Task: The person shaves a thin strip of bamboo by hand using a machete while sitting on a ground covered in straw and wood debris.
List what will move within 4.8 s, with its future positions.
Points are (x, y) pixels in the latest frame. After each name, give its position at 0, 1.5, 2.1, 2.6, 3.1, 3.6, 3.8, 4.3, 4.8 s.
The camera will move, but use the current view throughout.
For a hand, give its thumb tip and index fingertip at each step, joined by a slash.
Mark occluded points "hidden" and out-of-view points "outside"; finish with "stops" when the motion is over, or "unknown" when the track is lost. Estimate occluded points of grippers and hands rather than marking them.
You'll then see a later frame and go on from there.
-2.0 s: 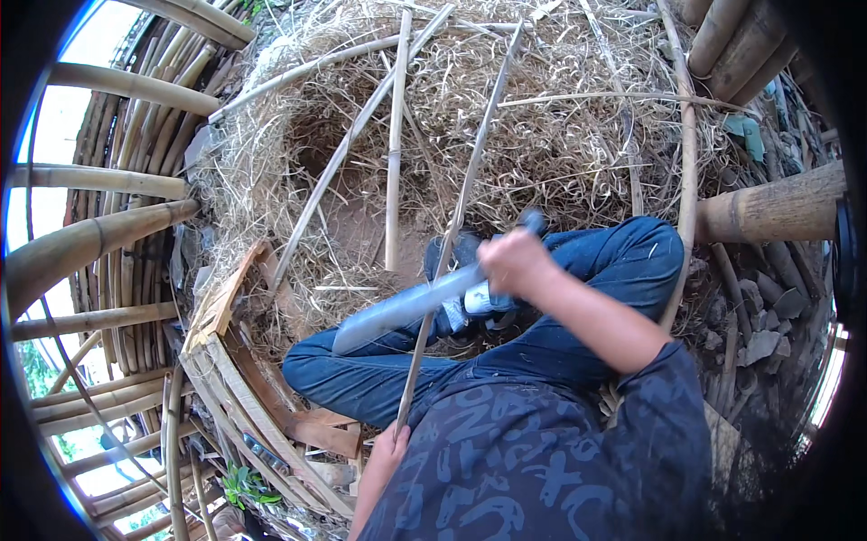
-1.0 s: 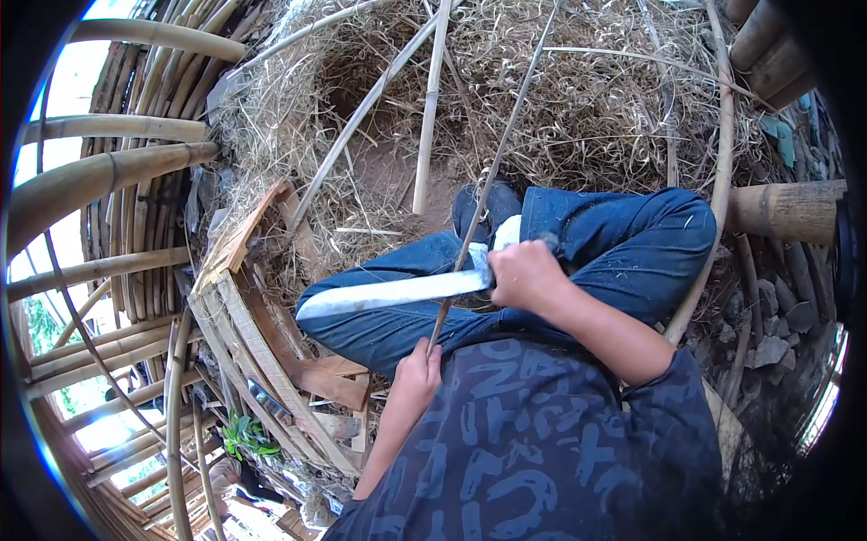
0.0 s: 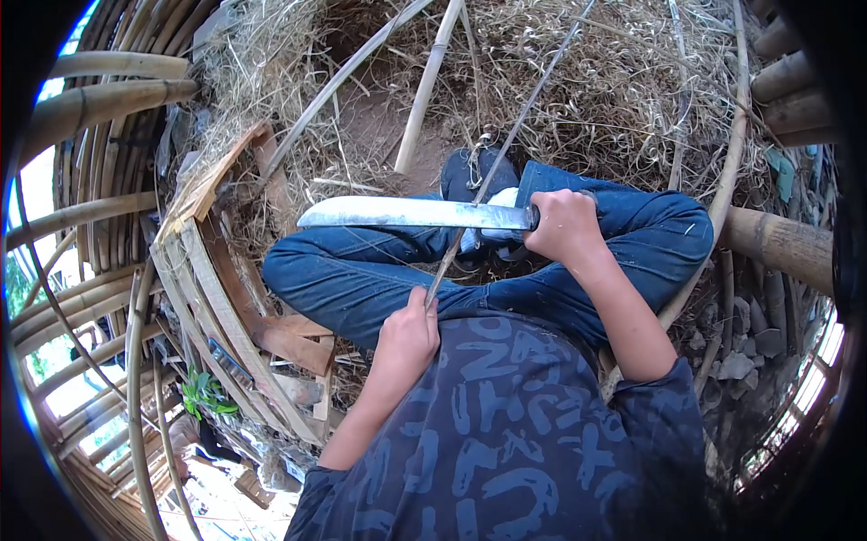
machete with black handle: (440, 214) (462, 177) (430, 214) (452, 196) (562, 94) (460, 207) (469, 194) (598, 93) (464, 187)
long thin bamboo strip: (504, 149) (510, 162) (514, 153) (522, 149) (526, 158) (541, 139) (549, 136) (557, 131) (549, 114)
left hand: (434, 303)/(426, 304) (440, 303)/(432, 306) (440, 307)/(432, 310) (448, 310)/(438, 312) (459, 315)/(454, 319) (481, 311)/(475, 325) (501, 299)/(495, 307) (503, 304)/(497, 310) (512, 295)/(491, 293)
right hand: (532, 227)/(540, 213) (549, 200)/(563, 192) (533, 223)/(543, 214) (542, 228)/(553, 218) (610, 170)/(620, 168) (538, 251)/(551, 238) (544, 244)/(558, 240) (641, 154)/(648, 160) (558, 200)/(569, 192)

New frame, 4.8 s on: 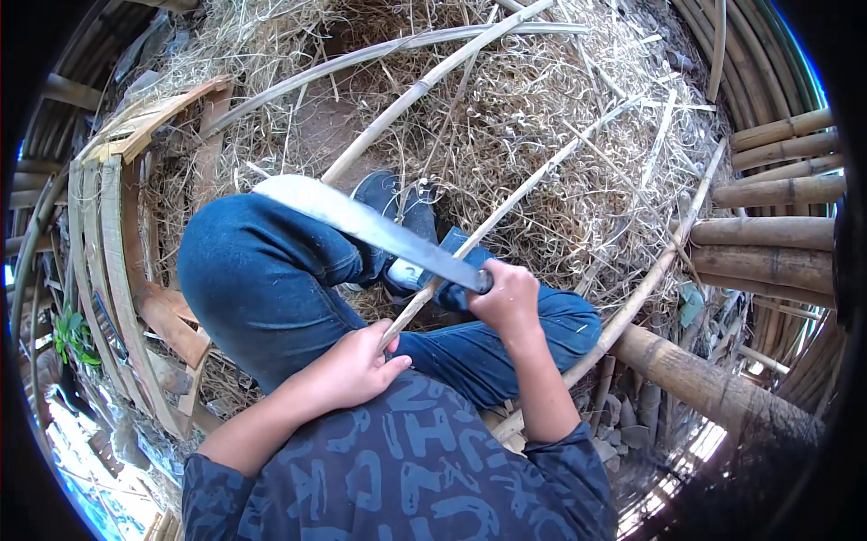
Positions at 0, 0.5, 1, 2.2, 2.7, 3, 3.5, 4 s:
machete with black handle: (390, 238) (561, 171) (387, 245) (555, 175) (482, 189) (414, 218) (439, 195) (475, 173)
left hand: (409, 362)/(389, 353) (398, 385)/(376, 377) (389, 341)/(376, 358) (385, 343)/(380, 365) (375, 344)/(367, 360) (378, 345)/(369, 363) (361, 355)/(350, 372) (336, 366)/(331, 383)
right hand: (475, 281)/(487, 276) (574, 240)/(579, 246) (470, 278)/(481, 270) (551, 244)/(555, 248) (516, 257)/(523, 258) (483, 276)/(494, 272) (491, 269)/(504, 265) (506, 257)/(517, 258)

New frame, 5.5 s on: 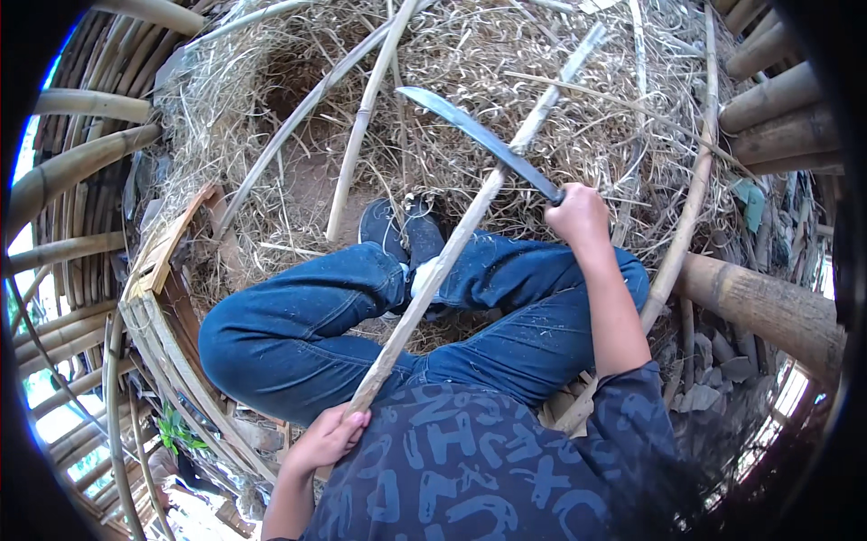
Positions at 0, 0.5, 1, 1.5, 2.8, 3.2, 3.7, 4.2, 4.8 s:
machete with black handle: (496, 146) (522, 129) (486, 148) (455, 176) (476, 168) (520, 135) (528, 129) (505, 140) (501, 138)
long thin bamboo strip: (475, 211) (483, 209) (483, 214) (477, 213) (473, 226) (482, 222) (480, 233) stops
right hand: (550, 207)/(559, 206) (572, 193)/(582, 191) (546, 217)/(558, 211) (533, 216)/(543, 210) (545, 213)/(556, 210) (559, 204)/(568, 202) (563, 203)/(572, 200) (556, 206)/(565, 204) (555, 206)/(561, 200)

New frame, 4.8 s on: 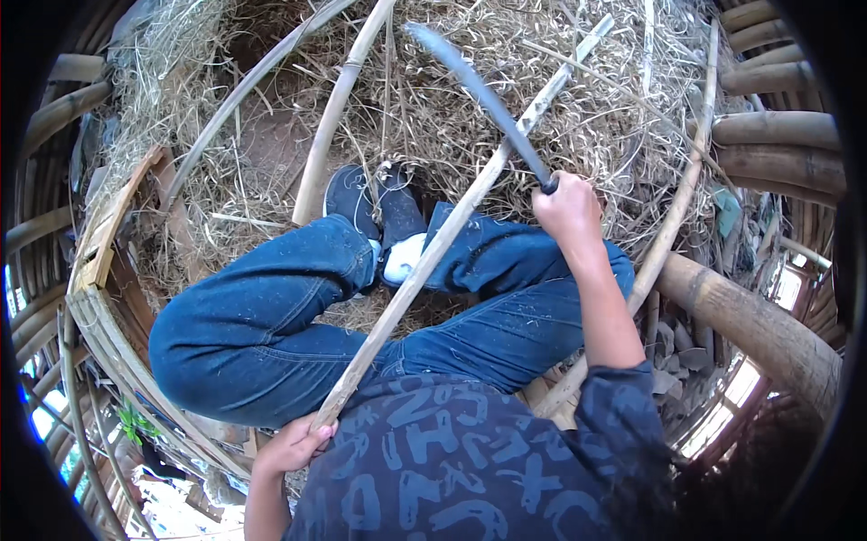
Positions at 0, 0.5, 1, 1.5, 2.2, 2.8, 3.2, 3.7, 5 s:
machete with black handle: (494, 110) (484, 114) (490, 116) (521, 114) (512, 140) (547, 93) (534, 118) (536, 120) (563, 127)
long thin bamboo strip: (461, 214) (459, 216) (461, 211) (459, 216) (390, 283) (409, 251) (405, 235) (407, 246) (417, 239)
left hand: (332, 428)/(336, 434) (329, 426)/(333, 432) (330, 429)/(334, 434) (335, 429)/(336, 435) (301, 436)/(285, 432) (309, 432)/(290, 437) (298, 431)/(285, 438) stops
right hand: (546, 189)/(552, 183) (554, 182)/(560, 175) (563, 180)/(570, 176) (559, 195)/(566, 198) (509, 248)/(515, 250) (543, 167)/(548, 169) (526, 210)/(534, 204) (549, 217)/(546, 201) (565, 213)/(564, 202)

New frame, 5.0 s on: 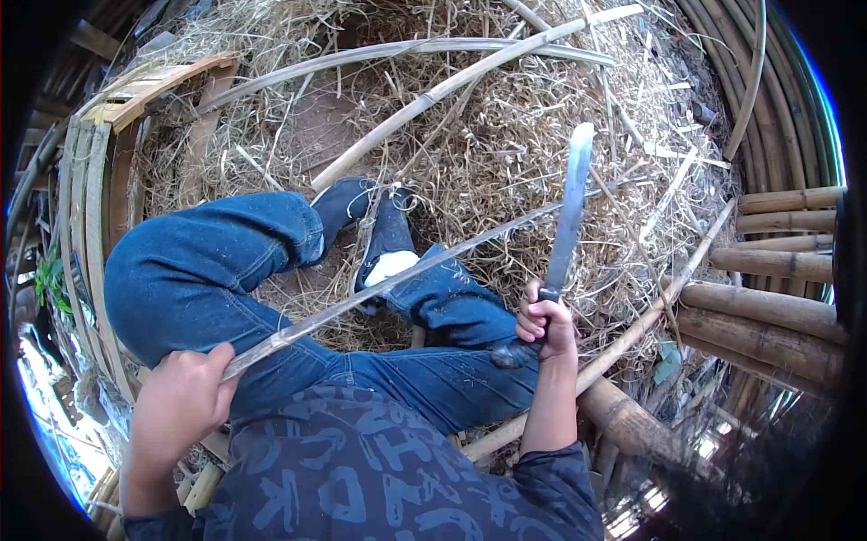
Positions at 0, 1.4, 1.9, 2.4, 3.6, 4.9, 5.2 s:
machete with black handle: (566, 238) (540, 238) (532, 241) (532, 241) (541, 243) (524, 249) (513, 264)
left hand: (231, 378)/(216, 375) (232, 372)/(215, 373) (229, 373)/(213, 371) (231, 371)/(213, 372) (260, 357)/(243, 362) (267, 348)/(254, 351) (270, 349)/(253, 353)
right hand: (536, 305)/(538, 296) (518, 324)/(517, 307) (508, 331)/(509, 312) (499, 331)/(498, 316) (504, 323)/(518, 317) (489, 335)/(501, 324) (486, 356)/(499, 343)

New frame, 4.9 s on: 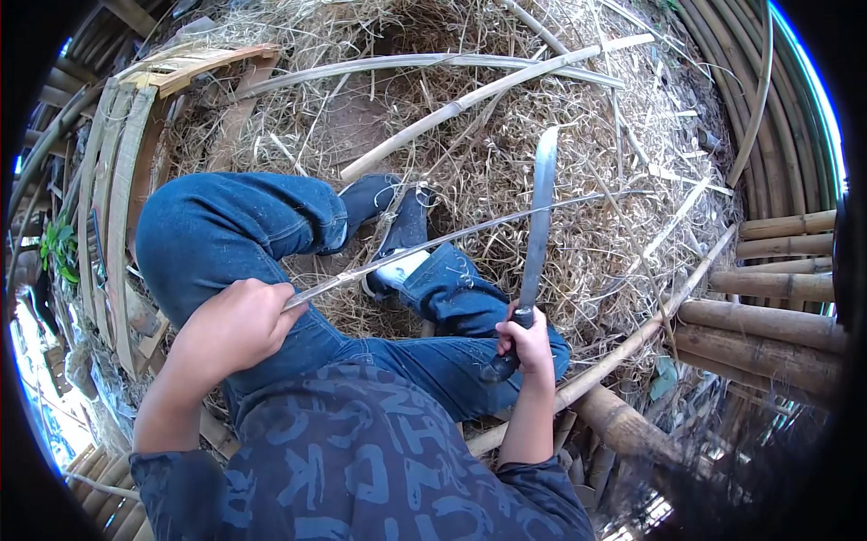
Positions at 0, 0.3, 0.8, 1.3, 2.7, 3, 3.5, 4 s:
machete with black handle: (536, 249) (526, 262) (515, 254) (497, 251) (471, 264) (465, 263) (467, 261) (458, 267)
long thin bamboo strip: (454, 235) (457, 241) (451, 236) (441, 239) (427, 256) stops
right hand: (500, 326)/(512, 318) (496, 347)/(509, 335) (488, 343)/(501, 331) (476, 347)/(488, 334) (471, 370)/(474, 349) (464, 363)/(470, 344) (467, 365)/(472, 347) (468, 376)/(469, 357)

